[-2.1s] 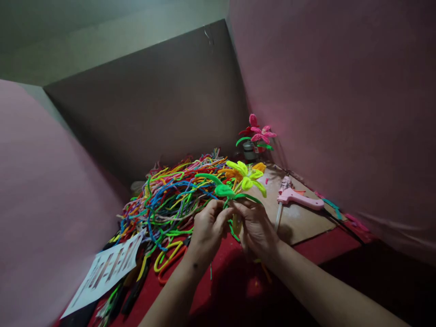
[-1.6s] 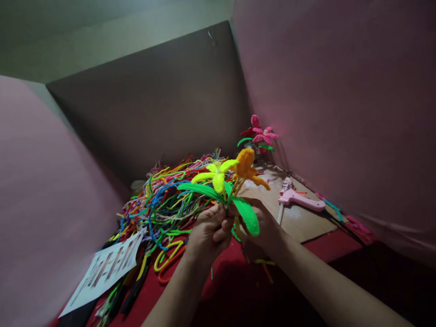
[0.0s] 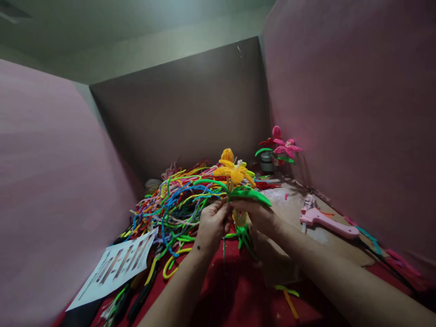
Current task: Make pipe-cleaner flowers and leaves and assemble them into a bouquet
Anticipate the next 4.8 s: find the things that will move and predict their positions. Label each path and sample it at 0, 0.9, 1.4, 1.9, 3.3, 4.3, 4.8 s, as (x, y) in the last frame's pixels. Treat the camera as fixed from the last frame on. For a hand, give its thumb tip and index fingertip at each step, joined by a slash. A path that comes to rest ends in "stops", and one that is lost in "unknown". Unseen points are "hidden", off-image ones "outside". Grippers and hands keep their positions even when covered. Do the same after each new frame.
yellow and orange pipe-cleaner bouquet: (233, 183) (237, 185) (239, 186) (243, 187) (236, 183) stops
left hand: (234, 202)/(230, 215) (238, 207)/(235, 217) (233, 210)/(236, 218) (237, 213)/(235, 222) (236, 208)/(234, 219) (234, 209)/(235, 218) (240, 211)/(238, 222)

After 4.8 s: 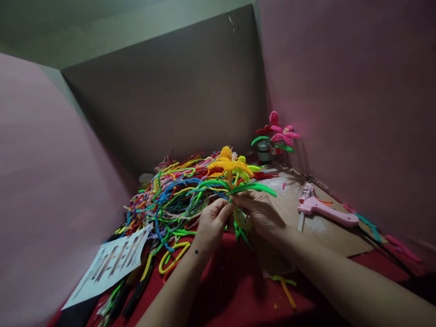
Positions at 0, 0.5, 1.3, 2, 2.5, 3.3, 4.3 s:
right hand: (235, 197)/(235, 207) (228, 210)/(233, 208) (233, 197)/(232, 205) (234, 197)/(231, 203) (234, 198)/(230, 201) (233, 197)/(228, 202) (232, 199)/(227, 205)

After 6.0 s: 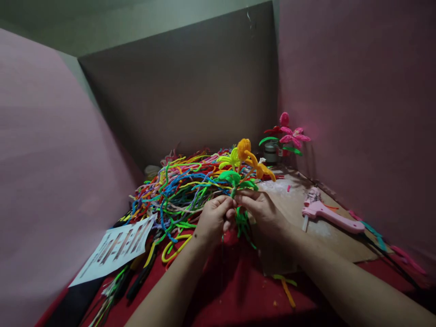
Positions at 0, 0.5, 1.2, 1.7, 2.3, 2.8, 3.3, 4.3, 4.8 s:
yellow and orange pipe-cleaner bouquet: (239, 171) (242, 172) (239, 170) (248, 174) (246, 169) (258, 176) (251, 171) (241, 169) (244, 170)
right hand: (238, 199)/(238, 207) (240, 198)/(234, 201) (239, 197)/(239, 205) (241, 199)/(235, 198) (239, 198)/(235, 199) (241, 195)/(237, 200) (238, 206)/(232, 195) (234, 202)/(234, 212) (241, 196)/(242, 204)

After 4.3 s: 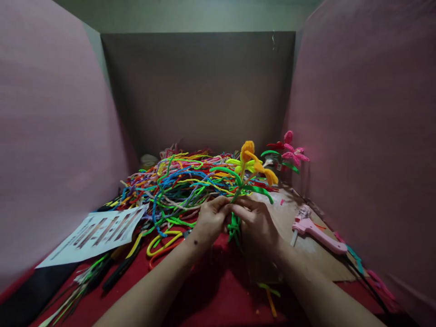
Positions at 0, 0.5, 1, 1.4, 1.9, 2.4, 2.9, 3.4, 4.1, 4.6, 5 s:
yellow and orange pipe-cleaner bouquet: (245, 174) (248, 176) (250, 178) (250, 174) (260, 188) (245, 168) (255, 172) (247, 174) (261, 183) (261, 188) (259, 188)
left hand: (233, 205)/(232, 214) (236, 203)/(238, 217) (235, 205)/(234, 212) (235, 206)/(237, 212) (231, 210)/(232, 216) (231, 202)/(231, 208) (238, 210)/(238, 213) (239, 206)/(236, 214) (252, 208)/(248, 213) (253, 208)/(253, 217) (195, 220)/(193, 220)
right hand: (234, 205)/(233, 215) (241, 200)/(241, 209) (240, 202)/(236, 210) (242, 202)/(234, 203) (242, 200)/(236, 203) (240, 204)/(234, 200) (243, 200)/(236, 200) (238, 199)/(237, 205) (260, 208)/(255, 213) stops

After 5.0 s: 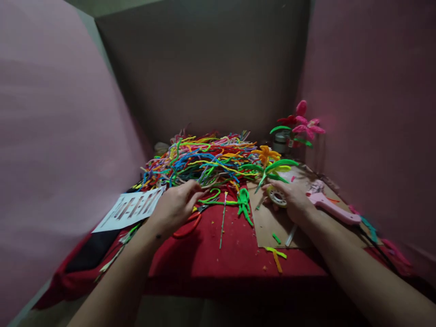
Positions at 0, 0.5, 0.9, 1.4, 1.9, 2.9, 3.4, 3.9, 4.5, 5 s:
roll of clear yellowish tape: (277, 196) (277, 197) (276, 197) (277, 196) (277, 195) (278, 195) (277, 197) (275, 197) (266, 192) (268, 190)
scissors with yellow and orange handles: (192, 221) (192, 220) (209, 216) (243, 209) (248, 203) (196, 224) (186, 222) stops
left hand: (203, 195)/(202, 196) (185, 219)/(189, 211) unknown
right hand: (268, 182)/(263, 188) (270, 182)/(264, 189) (268, 181)/(263, 188) (270, 180)/(265, 188) (269, 180)/(264, 188) (272, 182)/(266, 188) (274, 185)/(263, 190) (271, 186)/(261, 193) (266, 192)/(260, 184) (269, 193)/(268, 179)

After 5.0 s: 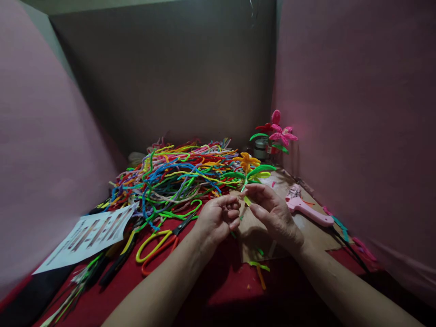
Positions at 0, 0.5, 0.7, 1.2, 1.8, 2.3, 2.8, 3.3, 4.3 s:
yellow and orange pipe-cleaner bouquet: (249, 171) (249, 171) (249, 171) (253, 166) (262, 169) (258, 162) (239, 151) (243, 156) (246, 161)
roll of clear yellowish tape: (249, 202) (248, 217) (244, 223) (254, 227) stops
left hand: (236, 200)/(237, 199) (228, 190)/(226, 192) (240, 191)/(239, 195) (249, 191)/(241, 196) (249, 197)/(246, 207) (247, 195)/(249, 202) (232, 184)/(234, 192) (242, 191)/(242, 204) (240, 192)/(239, 192)
right hand: (250, 205)/(249, 190) (240, 221)/(237, 205) (240, 232)/(236, 217) (251, 192)/(248, 192) (249, 195)/(250, 197) (246, 192)/(250, 192) (238, 181)/(235, 182) (235, 185)/(237, 190) unknown

